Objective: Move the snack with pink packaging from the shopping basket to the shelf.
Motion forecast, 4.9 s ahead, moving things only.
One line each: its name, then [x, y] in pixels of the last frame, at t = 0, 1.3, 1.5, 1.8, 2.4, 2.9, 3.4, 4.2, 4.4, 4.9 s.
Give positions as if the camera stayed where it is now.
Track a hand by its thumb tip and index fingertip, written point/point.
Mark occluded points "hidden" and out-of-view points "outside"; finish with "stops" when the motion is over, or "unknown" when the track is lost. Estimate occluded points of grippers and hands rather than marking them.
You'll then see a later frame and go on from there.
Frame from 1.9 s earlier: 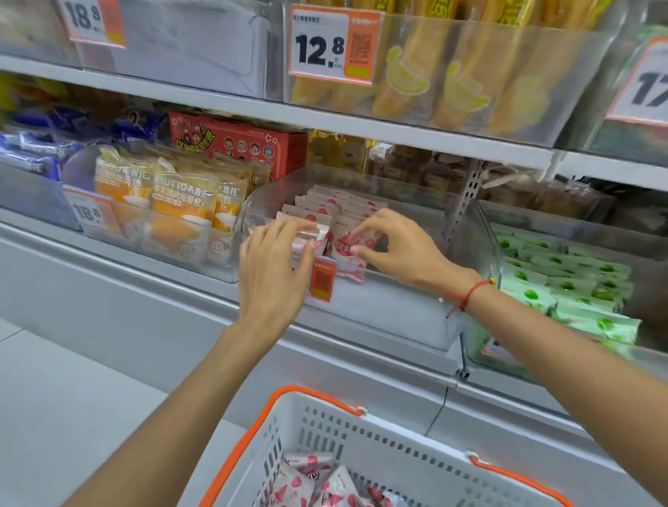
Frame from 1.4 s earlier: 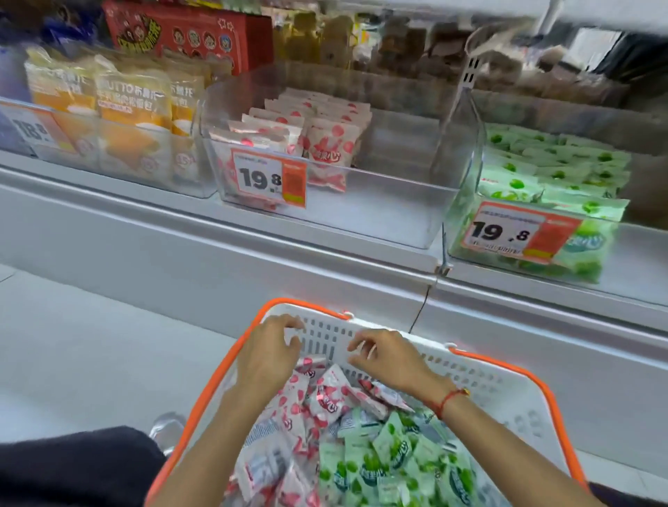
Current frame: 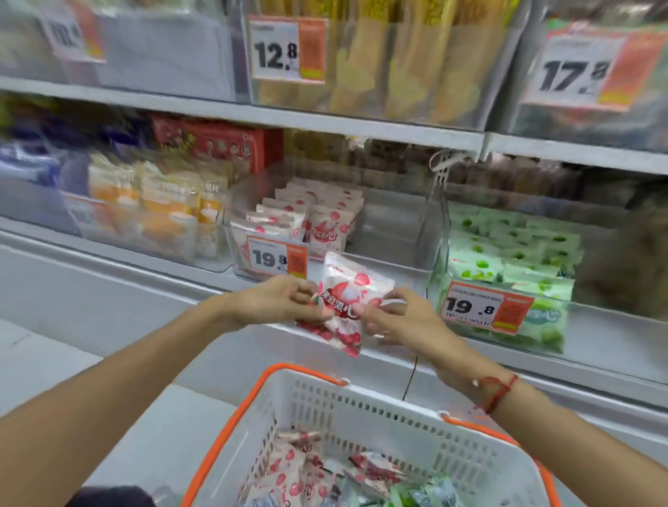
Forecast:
pink snack packet: [345, 302] [322, 236] [320, 232] [325, 230] [325, 230] [325, 230] [325, 230] hidden hidden hidden
pink snack packet: hidden hidden hidden hidden [282, 485] [322, 412] [343, 265] [323, 237] stops
left hand: [335, 312]/[324, 314] [265, 220]/[268, 216] [269, 237]/[272, 218] [283, 307]/[285, 290] [266, 499]/[258, 491] [313, 421]/[299, 411] [326, 268]/[325, 269] [275, 218]/[285, 221] [274, 218]/[282, 217] [277, 231]/[281, 221]
right hand: [355, 305]/[368, 300] [322, 235]/[312, 224] [331, 222]/[321, 217] [327, 294]/[321, 289] [291, 498]/[300, 497] [334, 415]/[327, 399] [343, 274]/[346, 266] [321, 233]/[313, 197] [315, 241]/[310, 218] [325, 228]/[319, 211]

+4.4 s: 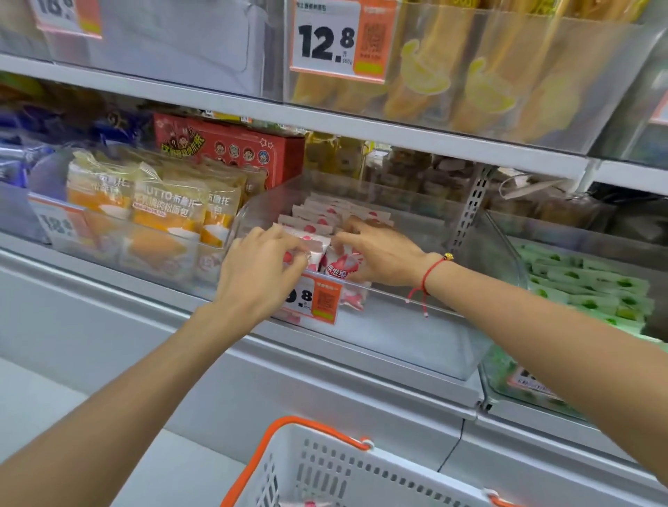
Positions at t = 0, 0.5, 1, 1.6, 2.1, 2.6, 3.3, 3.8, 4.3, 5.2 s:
pink snack packet: outside outside outside outside outside [391, 295] [344, 278] [348, 279] [348, 273] [348, 273]
left hand: [300, 248]/[308, 246] [307, 267]/[312, 255] [294, 441]/[303, 444] outside outside [329, 286]/[323, 317] [302, 259]/[309, 255] [301, 263]/[311, 249] [280, 400]/[286, 381] outside
right hand: [343, 276]/[337, 247] [362, 264]/[354, 241] [332, 505]/[324, 488] outside outside [394, 306]/[402, 314] [341, 276]/[336, 230] [344, 276]/[338, 254] [354, 415]/[347, 405] outside

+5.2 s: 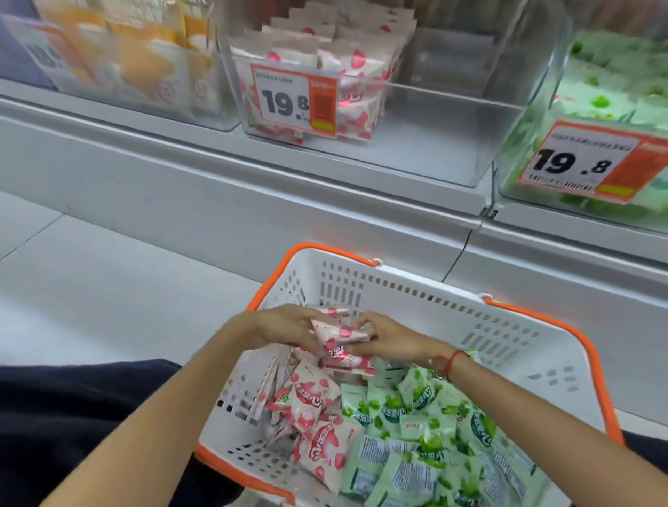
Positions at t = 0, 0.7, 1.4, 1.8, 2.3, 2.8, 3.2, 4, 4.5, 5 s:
pink snack packet: [341, 347] [380, 56] [351, 94] [354, 103] [355, 102] [355, 102] [355, 102] [355, 102] hidden hidden
pink snack packet: [306, 395] [306, 395] [306, 395] [306, 395] [306, 395] [316, 400] [330, 360] outside [345, 75] [350, 85]
left hand: [321, 358]/[339, 328] [325, 14]/[334, 21] [288, 70]/[295, 43] [291, 86]/[289, 17] [304, 234]/[314, 227] [309, 386]/[298, 382] [322, 342]/[313, 349] outside [314, 27]/[316, 24] [310, 38]/[331, 15]
right hand: [344, 350]/[345, 338] [392, 52]/[394, 16] [343, 65]/[347, 51] [349, 58]/[352, 50] [346, 224]/[340, 221] [327, 410]/[332, 375] [335, 347]/[340, 349] outside [353, 62]/[356, 76] [380, 47]/[362, 33]

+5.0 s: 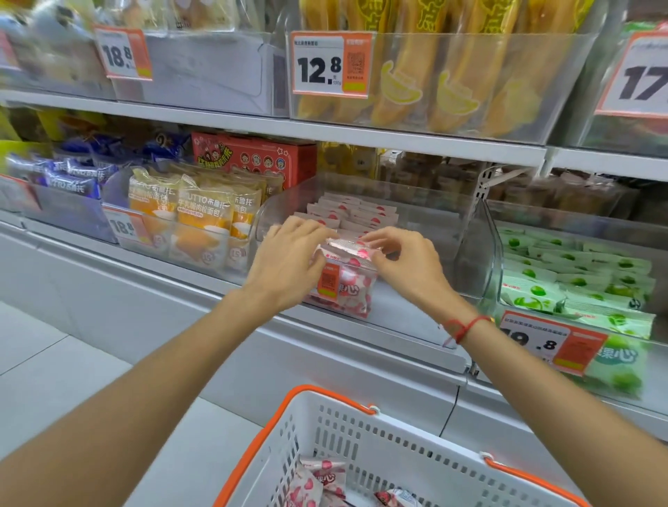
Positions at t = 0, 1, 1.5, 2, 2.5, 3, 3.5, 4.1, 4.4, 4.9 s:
pink snack packet: hidden outside [367, 476] [371, 269] [335, 223] [353, 264] [353, 281] [345, 280] [350, 282] [350, 282]
left hand: [323, 245]/[338, 230] outside [358, 484]/[350, 477] [358, 280]/[351, 254] [324, 228]/[318, 209] [338, 247]/[347, 243] [341, 244]/[342, 244] [337, 245]/[345, 228] [338, 271]/[343, 262] outside
right hand: [372, 250]/[359, 241] outside [349, 444]/[357, 434] [379, 283]/[382, 265] [357, 261]/[362, 247] [366, 262]/[367, 255] [345, 252]/[346, 250] [354, 257]/[346, 250] [376, 280]/[369, 273] outside

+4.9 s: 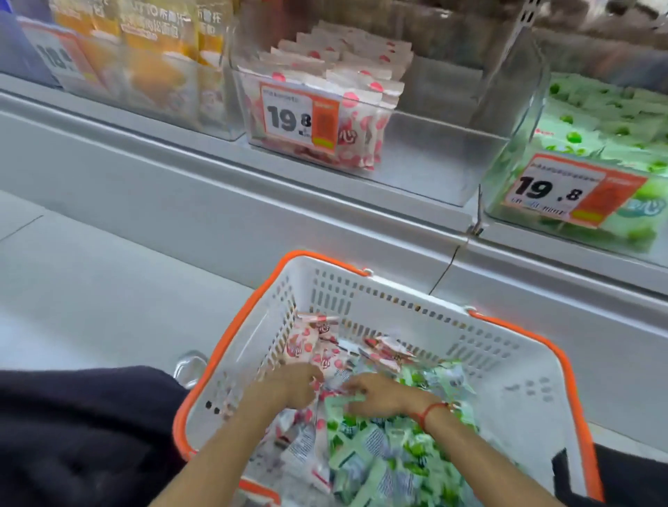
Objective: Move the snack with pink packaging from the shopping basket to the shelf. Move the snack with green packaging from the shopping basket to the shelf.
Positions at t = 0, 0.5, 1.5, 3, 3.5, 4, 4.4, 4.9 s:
green snack packet: [342, 418] [350, 423] outside outside outside outside outside hidden
green snack packet: hidden hidden hidden hidden [435, 400] [414, 402] [469, 327] outside
left hand: [310, 385]/[324, 372] [342, 410]/[327, 410] [662, 110]/[655, 106] outside [469, 331]/[471, 325] [411, 391]/[417, 373] [482, 298]/[481, 288] [666, 145]/[619, 155]
right hand: [343, 400]/[341, 382] [361, 432]/[348, 382] outside outside [518, 360]/[513, 352] [436, 412]/[423, 383] [467, 338]/[469, 341] outside

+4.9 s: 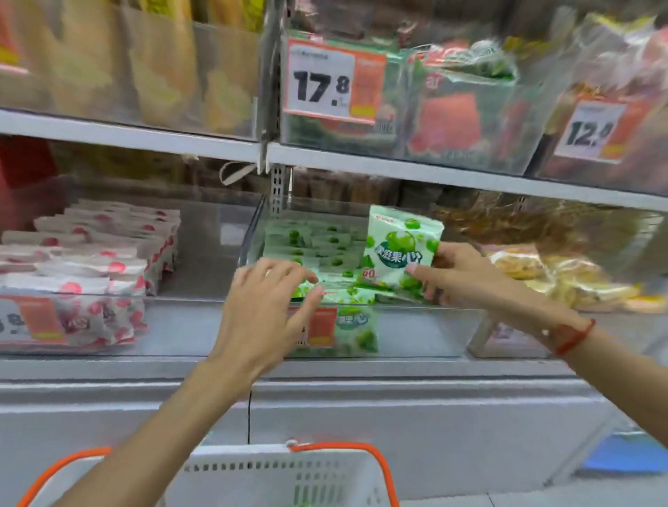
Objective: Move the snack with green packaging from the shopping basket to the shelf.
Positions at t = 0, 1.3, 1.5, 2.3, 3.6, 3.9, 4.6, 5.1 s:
green snack packet: [399, 254] [383, 272] [383, 272] [383, 272] hidden hidden hidden hidden
green snack packet: hidden hidden hidden outside [392, 278] [382, 278] [388, 283] [388, 283]
left hand: [321, 286]/[314, 289] [315, 305]/[316, 296] [295, 405]/[298, 405] outside [322, 315]/[335, 301] [323, 320]/[337, 303] [284, 390]/[294, 370] outside
right hand: [405, 268]/[406, 273] [394, 314]/[392, 296] [364, 363]/[359, 358] outside [390, 281]/[407, 279] [375, 281]/[383, 281] [344, 382]/[340, 372] outside

